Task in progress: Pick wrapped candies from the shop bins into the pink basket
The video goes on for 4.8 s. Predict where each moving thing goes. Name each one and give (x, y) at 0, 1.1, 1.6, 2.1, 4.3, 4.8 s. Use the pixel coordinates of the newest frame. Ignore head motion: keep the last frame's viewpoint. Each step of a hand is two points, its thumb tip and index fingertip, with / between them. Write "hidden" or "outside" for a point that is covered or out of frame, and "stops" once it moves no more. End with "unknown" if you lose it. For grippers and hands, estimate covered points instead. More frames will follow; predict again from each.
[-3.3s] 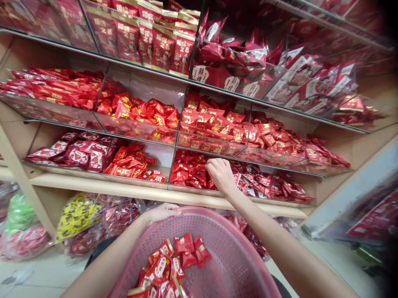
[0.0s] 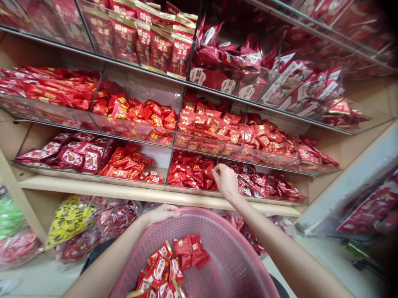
pink perforated plastic basket: (194, 261) (195, 260) (197, 267) (197, 267) (210, 263) (197, 256)
small red wrapped candy: (211, 172) (199, 226) (199, 224) (199, 230) (200, 250) hidden
left hand: (180, 214)/(182, 218) (182, 207)/(184, 209) (193, 216)/(196, 229) (197, 221)/(194, 233) (207, 233)/(204, 241) (178, 209)/(172, 213)
right hand: (214, 170)/(214, 173) (211, 239)/(203, 234) (212, 240)/(204, 231) (206, 236)/(197, 245) (234, 228)/(224, 220) (231, 227)/(222, 221)

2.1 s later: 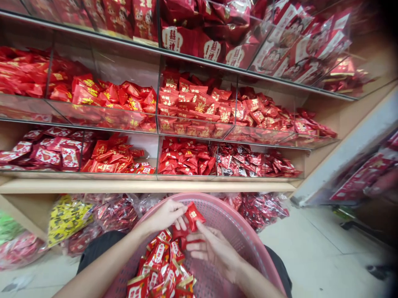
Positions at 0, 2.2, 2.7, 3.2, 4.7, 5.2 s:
pink perforated plastic basket: (193, 252) (205, 245) (194, 240) (191, 234) hidden hidden
small red wrapped candy: (193, 216) (197, 233) hidden hidden hidden hidden
left hand: (190, 207)/(189, 219) (204, 217)/(201, 224) (172, 198)/(167, 202) (180, 194)/(181, 203) unknown
right hand: (200, 221)/(192, 230) (229, 210)/(219, 203) (226, 209)/(218, 204) (222, 208)/(214, 205) (203, 161)/(202, 159) (205, 157)/(204, 159)

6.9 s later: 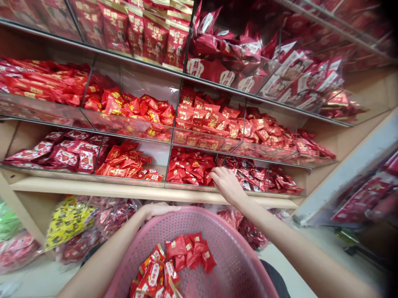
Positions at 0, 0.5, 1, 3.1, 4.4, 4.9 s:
pink perforated plastic basket: (190, 259) (190, 259) (191, 268) (193, 265) (191, 259) hidden
small red wrapped candy: hidden (206, 176) (196, 207) hidden hidden hidden
right hand: (214, 180)/(211, 179) (208, 178)/(208, 179) (205, 211)/(199, 203) (196, 191)/(197, 196) (186, 183)/(187, 181) (178, 170)/(175, 162)

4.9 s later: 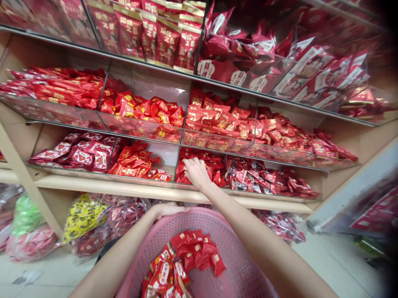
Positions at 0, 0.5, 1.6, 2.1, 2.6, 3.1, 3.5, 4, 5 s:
pink perforated plastic basket: hidden hidden (195, 264) (200, 257) (201, 258) (201, 265) (199, 270) (197, 274) hidden
small red wrapped candy: hidden (205, 202) (200, 233) hidden hidden hidden hidden hidden hidden
small red wrapped candy: hidden hidden hidden hidden (210, 175) (220, 181) (215, 218) (203, 226) (190, 231)
right hand: (187, 171)/(183, 163) (208, 208)/(206, 191) (208, 224)/(203, 214) (206, 178)/(206, 177) (209, 172)/(208, 174) (226, 181)/(225, 182) (214, 213)/(212, 214) (203, 233)/(199, 218) (192, 232)/(188, 224)

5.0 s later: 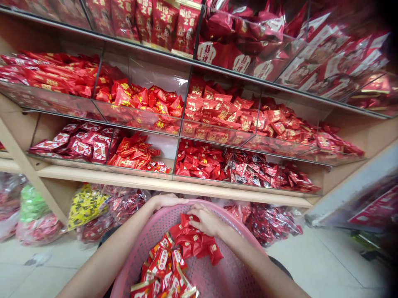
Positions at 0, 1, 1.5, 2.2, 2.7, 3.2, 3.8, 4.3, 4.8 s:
pink perforated plastic basket: hidden (198, 255) (196, 262) (196, 261) (197, 261) (195, 260) (195, 252) (196, 239) (201, 248)
small red wrapped candy: hidden (216, 171) (219, 225) (215, 239) (213, 239) (215, 246) hidden hidden hidden
right hand: (190, 222)/(186, 215) (217, 170)/(218, 174) (224, 234)/(225, 242) (220, 254)/(219, 254) (217, 251)/(217, 252) (213, 243)/(223, 235) (204, 173)/(205, 160) (208, 171)/(213, 158) (221, 214)/(216, 210)

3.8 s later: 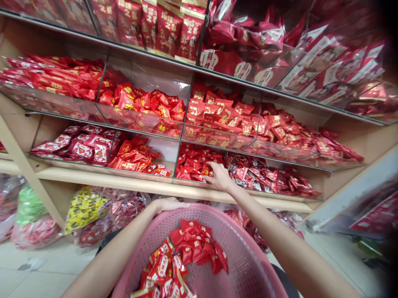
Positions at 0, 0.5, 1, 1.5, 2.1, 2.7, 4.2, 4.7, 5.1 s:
pink perforated plastic basket: (196, 258) (197, 245) (201, 254) (229, 262) (229, 262) (229, 262) (206, 259) (208, 262) (209, 266)
red candy with yellow print: hidden hidden (213, 225) (215, 233) (155, 98) hidden hidden hidden hidden
small red wrapped candy: hidden hidden hidden hidden hidden hidden (218, 173) (216, 206) (221, 234)
left hand: (188, 204)/(184, 213) (188, 204)/(182, 212) (181, 213)/(171, 211) (221, 243)/(220, 223) (168, 107)/(163, 93) (160, 140)/(162, 136) (187, 207)/(187, 212) stops
right hand: (205, 176)/(206, 164) (208, 174)/(214, 162) (222, 219)/(217, 214) (227, 226)/(219, 221) (221, 229)/(212, 223) (219, 234)/(212, 228) (218, 170)/(218, 170) (228, 206)/(226, 207) (231, 236)/(229, 239)

